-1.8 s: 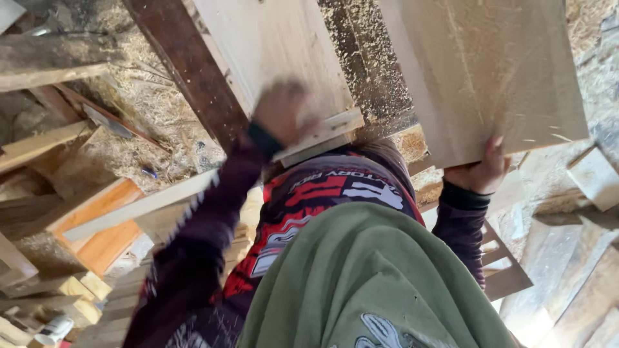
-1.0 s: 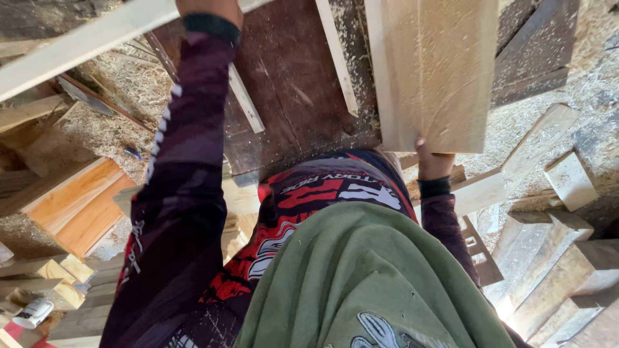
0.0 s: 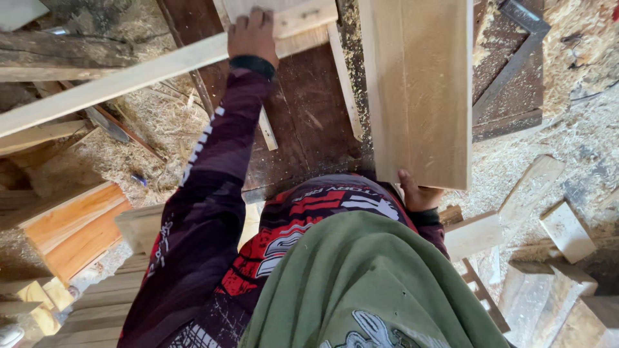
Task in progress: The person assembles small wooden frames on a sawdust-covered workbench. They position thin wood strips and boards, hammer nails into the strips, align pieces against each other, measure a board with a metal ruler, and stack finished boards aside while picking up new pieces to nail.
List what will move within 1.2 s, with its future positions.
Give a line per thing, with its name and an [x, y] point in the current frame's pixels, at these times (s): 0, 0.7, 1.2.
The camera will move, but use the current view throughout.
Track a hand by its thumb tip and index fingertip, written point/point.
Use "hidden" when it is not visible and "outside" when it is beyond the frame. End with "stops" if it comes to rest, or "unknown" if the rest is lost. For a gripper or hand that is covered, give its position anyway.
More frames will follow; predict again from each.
wide wooden board: [418, 87] [397, 25] [397, 25]
wooden sled with long cross strip: [266, 24] [271, 9] [272, 19]
metal try square: [513, 60] [513, 60] [525, 51]
right hand: [405, 171]/[418, 164] [434, 65]/[436, 80] [490, 79]/[503, 77]

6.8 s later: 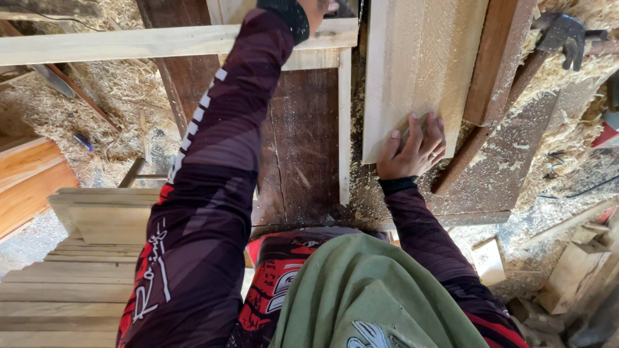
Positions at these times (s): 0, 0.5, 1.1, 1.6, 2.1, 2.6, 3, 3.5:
wide wooden board: [424, 63] [421, 58] [420, 49] [416, 52] [420, 345] hidden hidden hidden
wooden sled with long cross strip: hidden [241, 24] [255, 22] [278, 91] [282, 147] [285, 167] [281, 168] [284, 160]
metal try square: hidden [343, 1] [343, 8] [344, 89] [343, 143] [342, 172] stops
right hand: [399, 131]/[411, 115] [398, 127]/[410, 110] [396, 124]/[410, 108] [395, 111]/[408, 97] outside outside outside outside

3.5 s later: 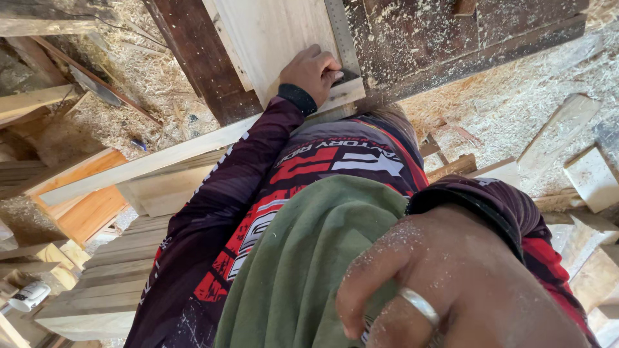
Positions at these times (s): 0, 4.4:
wooden sled with long cross strip: [276, 48] [266, 8]
metal try square: [341, 39] outside
claw hammer with wooden handle: [465, 7] outside
left hand: [339, 72]/[333, 70] outside
right hand: outside [445, 2]/outside

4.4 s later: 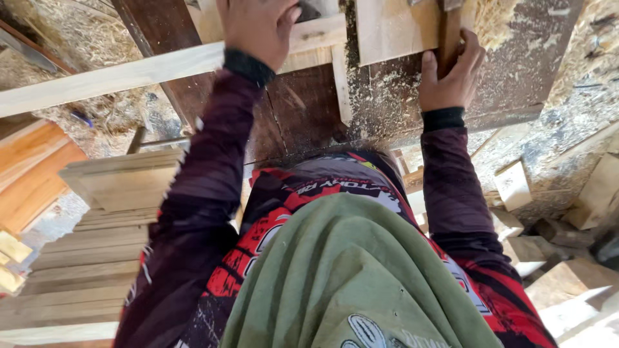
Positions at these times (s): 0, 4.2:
wide wooden board: [401, 24] outside
wooden sled with long cross strip: [280, 39] outside
metal try square: [311, 10] outside
left hand: [286, 8]/outside outside
right hand: [433, 55]/[469, 31] outside

